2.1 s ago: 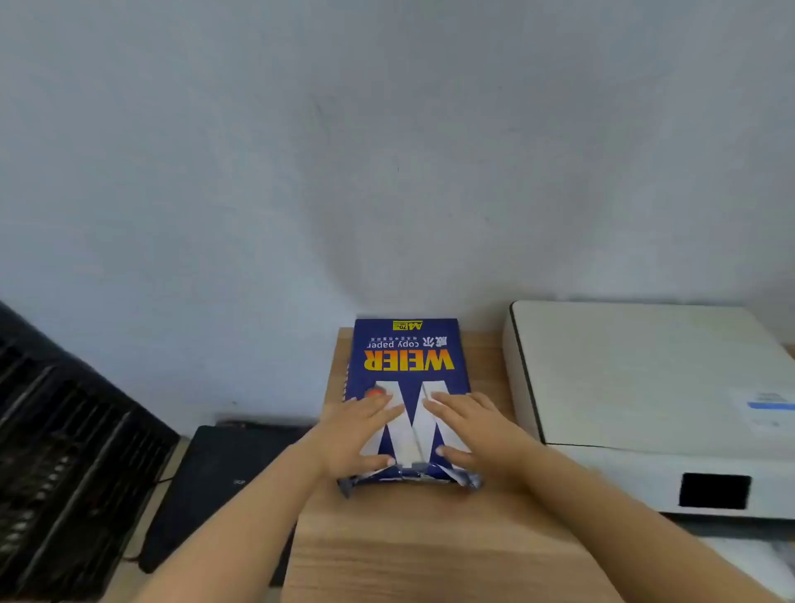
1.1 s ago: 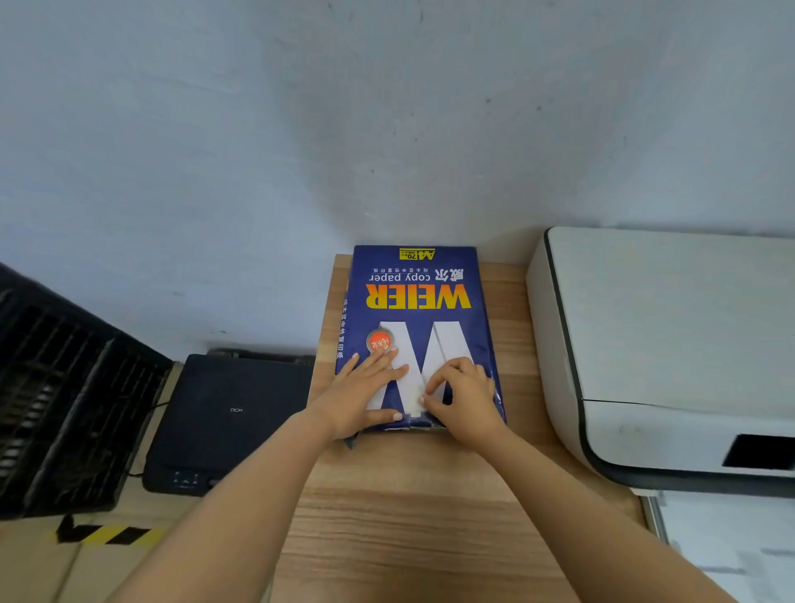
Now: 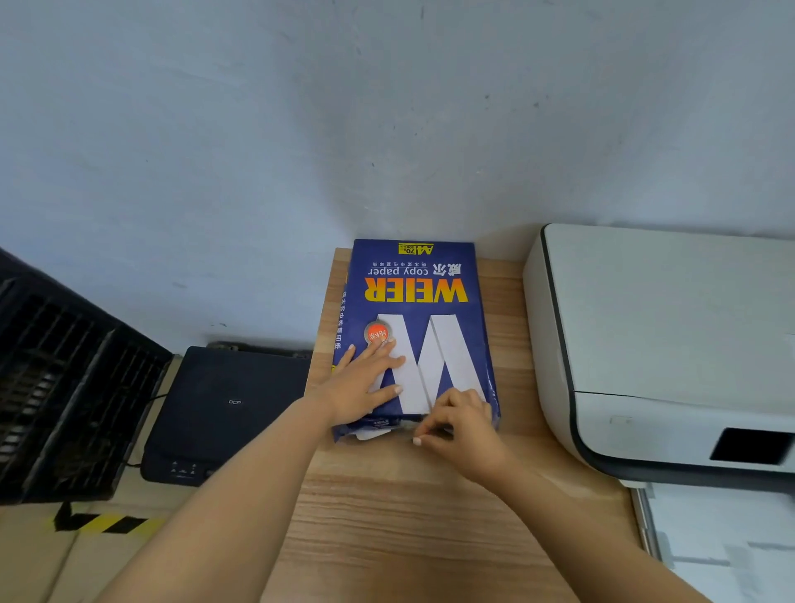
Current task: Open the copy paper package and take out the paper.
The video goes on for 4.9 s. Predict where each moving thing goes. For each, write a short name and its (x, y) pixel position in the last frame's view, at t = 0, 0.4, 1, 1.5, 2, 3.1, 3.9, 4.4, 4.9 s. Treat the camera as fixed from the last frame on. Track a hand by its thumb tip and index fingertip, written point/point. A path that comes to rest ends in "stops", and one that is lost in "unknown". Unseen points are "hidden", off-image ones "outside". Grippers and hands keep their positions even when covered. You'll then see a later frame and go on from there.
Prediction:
blue copy paper package: (414, 329) (415, 330) (414, 331) (415, 333) (414, 333) (415, 333) (415, 335) (424, 353) (428, 355)
stack of white paper sheets: hidden hidden hidden (410, 408) (410, 408) (410, 408) (419, 411) (429, 464) (434, 531)
left hand: (400, 387)/(404, 354) (404, 417)/(403, 354) (406, 417)/(403, 354) (406, 388)/(391, 393) (404, 392)/(388, 397) (402, 393)/(387, 395) (409, 401)/(399, 400) (419, 480)/(422, 469) outside/(424, 593)
right hand: (412, 433)/(412, 429) (432, 437)/(433, 438) (451, 412)/(451, 412) (444, 401)/(441, 389) (446, 414)/(444, 405) (462, 427)/(453, 414) (470, 434)/(458, 421) (466, 478)/(474, 477) (502, 506)/(498, 494)

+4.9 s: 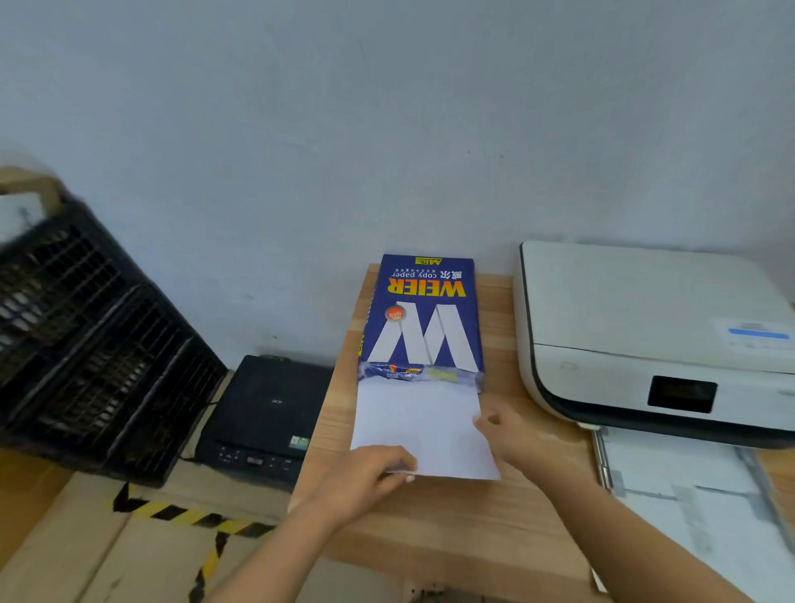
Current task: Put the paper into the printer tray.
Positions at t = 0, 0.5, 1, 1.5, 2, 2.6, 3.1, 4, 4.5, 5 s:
stack of white paper sheets: (422, 425) (424, 452) (430, 456) (434, 337) (443, 313) (445, 355) (447, 343) (576, 346) (775, 508) outside
left hand: (412, 474)/(412, 465) (385, 484)/(383, 449) (381, 414)/(361, 390) (382, 329)/(364, 302) (378, 317)/(385, 308) (375, 352)/(389, 351) (379, 354)/(390, 342) (492, 303)/(489, 274) (647, 434)/(633, 399) (684, 540)/(671, 509)
right hand: (474, 419)/(475, 418) (480, 460)/(478, 448) (486, 426)/(483, 412) (488, 334)/(491, 325) (502, 334)/(499, 336) (509, 364)/(506, 362) (509, 366)/(505, 364) (670, 328)/(678, 303) outside outside

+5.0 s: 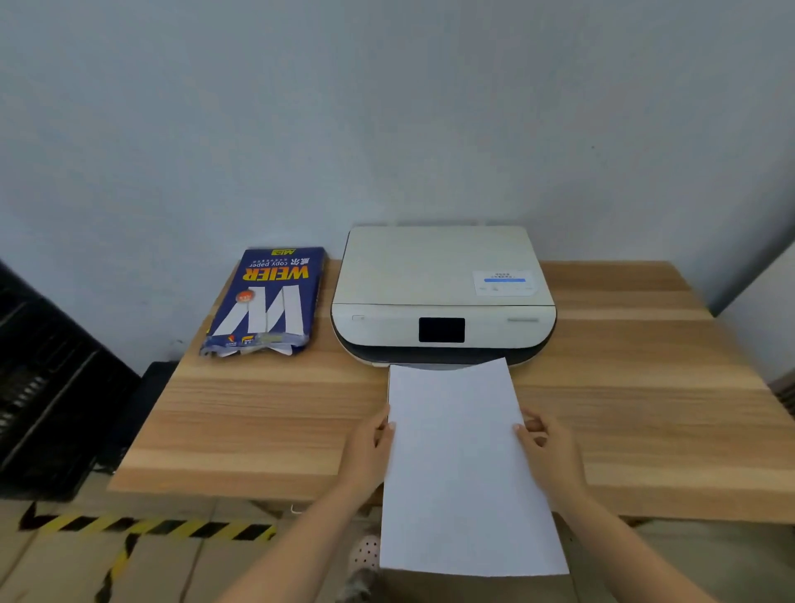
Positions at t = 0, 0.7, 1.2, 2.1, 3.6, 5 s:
stack of white paper sheets: (462, 460) (458, 460) (461, 452) (455, 444) (455, 433) (451, 417)
left hand: (392, 422)/(396, 405) (391, 429)/(400, 436) (395, 430)/(388, 437) (396, 435)/(392, 410) (402, 471)/(394, 442) (406, 465)/(399, 428)
right hand: (518, 425)/(519, 409) (510, 436)/(512, 425) (511, 437)/(509, 430) (509, 442)/(511, 418) (523, 467)/(517, 441) (502, 470)/(504, 437)

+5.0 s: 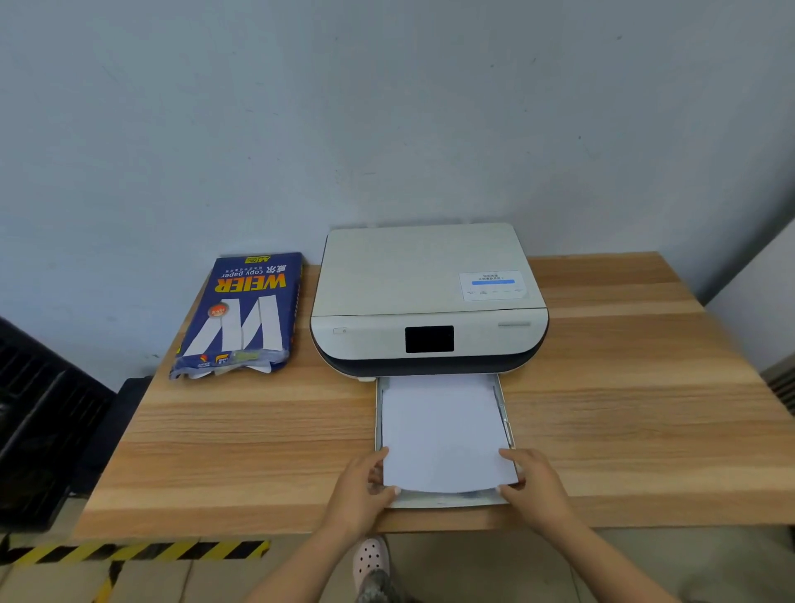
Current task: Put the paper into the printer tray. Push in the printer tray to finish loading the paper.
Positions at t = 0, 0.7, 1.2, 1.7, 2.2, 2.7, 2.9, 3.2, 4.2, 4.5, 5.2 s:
left hand: (398, 490)/(389, 449) (400, 478)/(382, 432) (401, 481)/(386, 438) (397, 483)/(377, 427) (385, 435)/(378, 428) (382, 435)/(375, 428) (381, 433)/(376, 430) (377, 434)/(375, 430) (380, 417)/(373, 433) (380, 412)/(376, 423) (378, 409)/(373, 424)
right hand: (499, 489)/(500, 452) (498, 463)/(507, 429) (493, 480)/(498, 438) (498, 479)/(506, 429) (503, 431)/(510, 424) (500, 431)/(505, 437) (505, 431)/(506, 428) (505, 430)/(507, 429) (504, 415)/(508, 433) (506, 410)/(511, 430) (508, 423)/(506, 436)

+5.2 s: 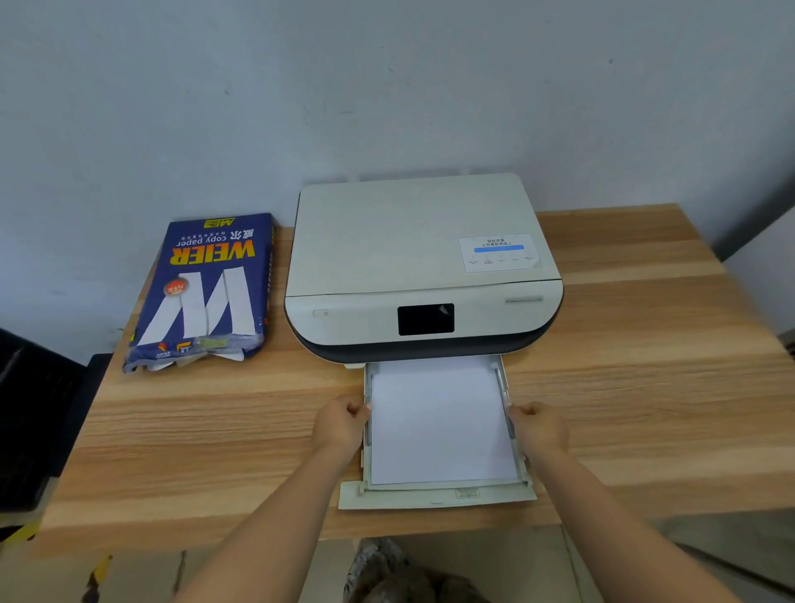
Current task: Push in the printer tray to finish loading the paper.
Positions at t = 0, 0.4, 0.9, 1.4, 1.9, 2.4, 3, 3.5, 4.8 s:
stack of white paper sheets: (440, 419) (440, 419) (440, 419) (440, 415) (439, 409) (439, 397) (437, 385) (436, 378) (433, 371)
printer paper tray: (439, 430) (439, 430) (438, 431) (440, 426) (439, 420) (439, 406) (437, 392) (436, 384) (432, 376)
left hand: (369, 400)/(364, 417) (418, 496)/(384, 426) (403, 503)/(379, 432) (401, 497)/(378, 423) (404, 492)/(380, 416) (405, 458)/(376, 390) (401, 425)/(370, 379) (393, 408)/(363, 396) (387, 431)/(367, 386)
right hand: (515, 409)/(513, 425) (480, 483)/(485, 435) (484, 506)/(481, 451) (485, 495)/(488, 434) (483, 488)/(487, 426) (483, 454)/(488, 400) (477, 422)/(489, 385) (477, 404)/(494, 390) (503, 439)/(481, 381)

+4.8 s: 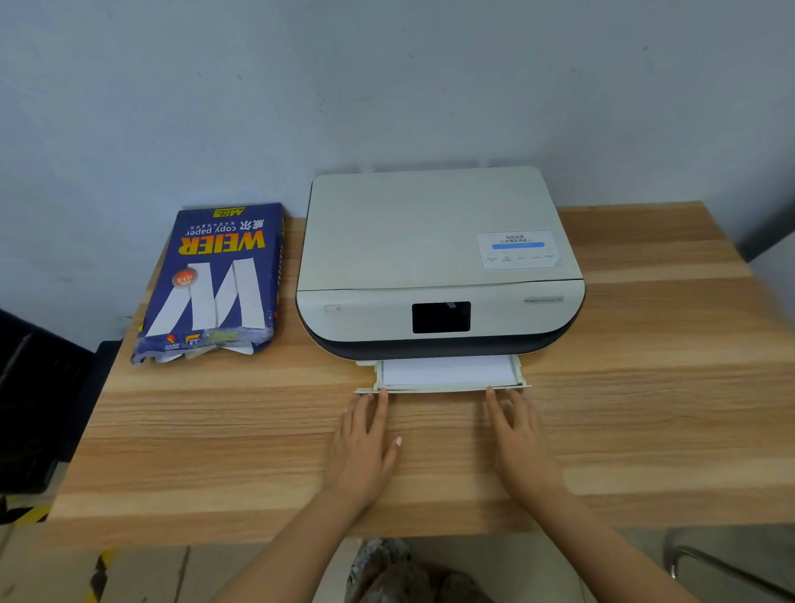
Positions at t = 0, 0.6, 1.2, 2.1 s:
printer paper tray: (446, 375) (442, 366) stops
left hand: (399, 431)/(380, 385) (397, 415)/(379, 368) (402, 406)/(376, 366) (416, 396)/(396, 358)
right hand: (518, 443)/(497, 383) (516, 417)/(492, 366) (504, 412)/(493, 360) (484, 401)/(487, 355)

